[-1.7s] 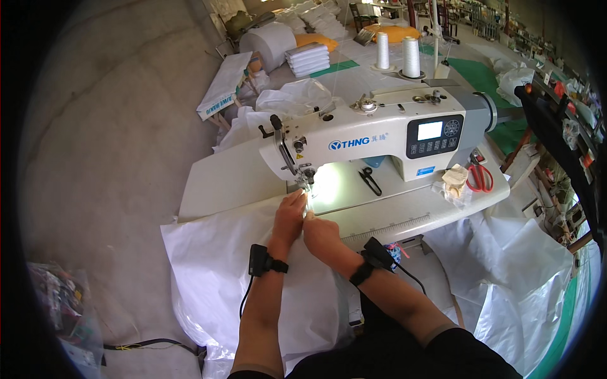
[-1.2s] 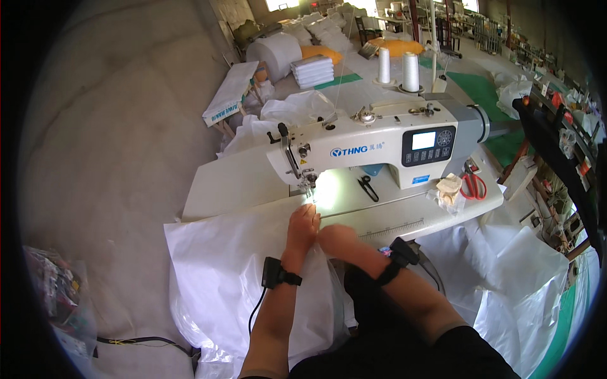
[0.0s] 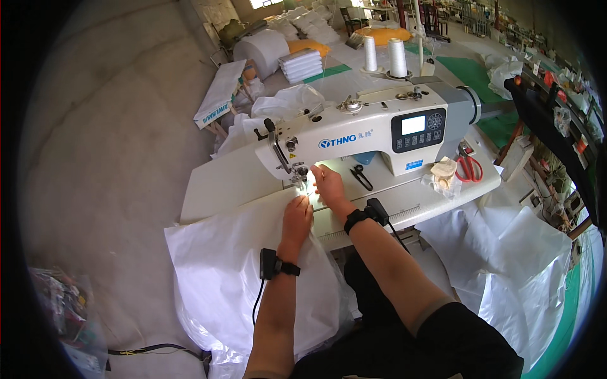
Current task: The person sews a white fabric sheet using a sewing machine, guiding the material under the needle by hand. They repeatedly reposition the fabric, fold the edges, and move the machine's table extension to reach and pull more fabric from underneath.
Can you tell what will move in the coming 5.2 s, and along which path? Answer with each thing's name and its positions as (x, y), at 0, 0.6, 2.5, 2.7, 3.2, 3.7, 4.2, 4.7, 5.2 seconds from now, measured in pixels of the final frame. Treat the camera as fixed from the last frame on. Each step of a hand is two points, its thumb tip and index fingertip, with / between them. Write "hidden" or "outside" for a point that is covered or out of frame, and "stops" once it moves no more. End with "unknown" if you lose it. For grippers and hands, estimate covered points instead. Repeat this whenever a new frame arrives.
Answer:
white woven fabric sheet: (242, 280) (238, 275) (241, 272) (240, 285) (239, 297) (234, 292) (237, 284) (237, 290) (237, 297)
left hand: (311, 206)/(308, 198) (309, 203)/(307, 196) (295, 326)/(278, 314) (268, 348)/(257, 337) (253, 363)/(254, 361) (278, 325)/(264, 312) (284, 327)/(285, 318) (271, 323)/(270, 317) (255, 323)/(252, 317)
right hand: (313, 166)/(315, 178) (317, 183)/(316, 179) (304, 373)/(298, 369) (312, 348)/(312, 349) (279, 338)/(285, 342) (273, 363)/(272, 360) (290, 346)/(294, 337) outside (268, 350)/(273, 350)

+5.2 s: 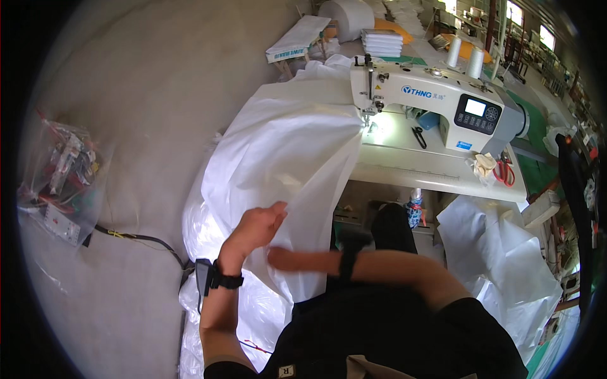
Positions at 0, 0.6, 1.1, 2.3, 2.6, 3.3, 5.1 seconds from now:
white woven fabric sheet: (280, 185) (275, 184) (283, 187) (289, 186) (288, 178) (295, 153) (299, 124)
left hand: (284, 218)/(283, 211) (268, 198)/(267, 197) (301, 245)/(305, 243) (354, 248)/(348, 249) (349, 232)/(344, 232) (354, 201)/(352, 200) (330, 171)/(327, 155)
right hand: (275, 259)/(278, 262) (280, 222)/(284, 211) (305, 294)/(314, 291) (363, 160)/(370, 153) (361, 172)/(369, 156) (358, 182)/(368, 162) (322, 215)/(320, 223)

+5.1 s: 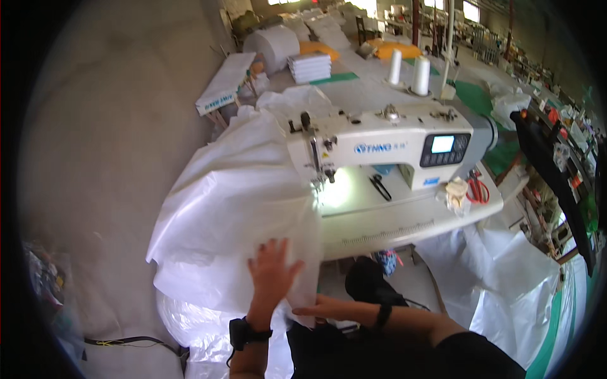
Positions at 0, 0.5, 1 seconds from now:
white woven fabric sheet: (242, 213) (246, 214) (248, 233)
left hand: (292, 257)/(284, 239) (260, 232)/(256, 217) (263, 233)/(256, 219)
right hand: (300, 310)/(299, 313) (279, 320)/(276, 305) (312, 308)/(303, 306)

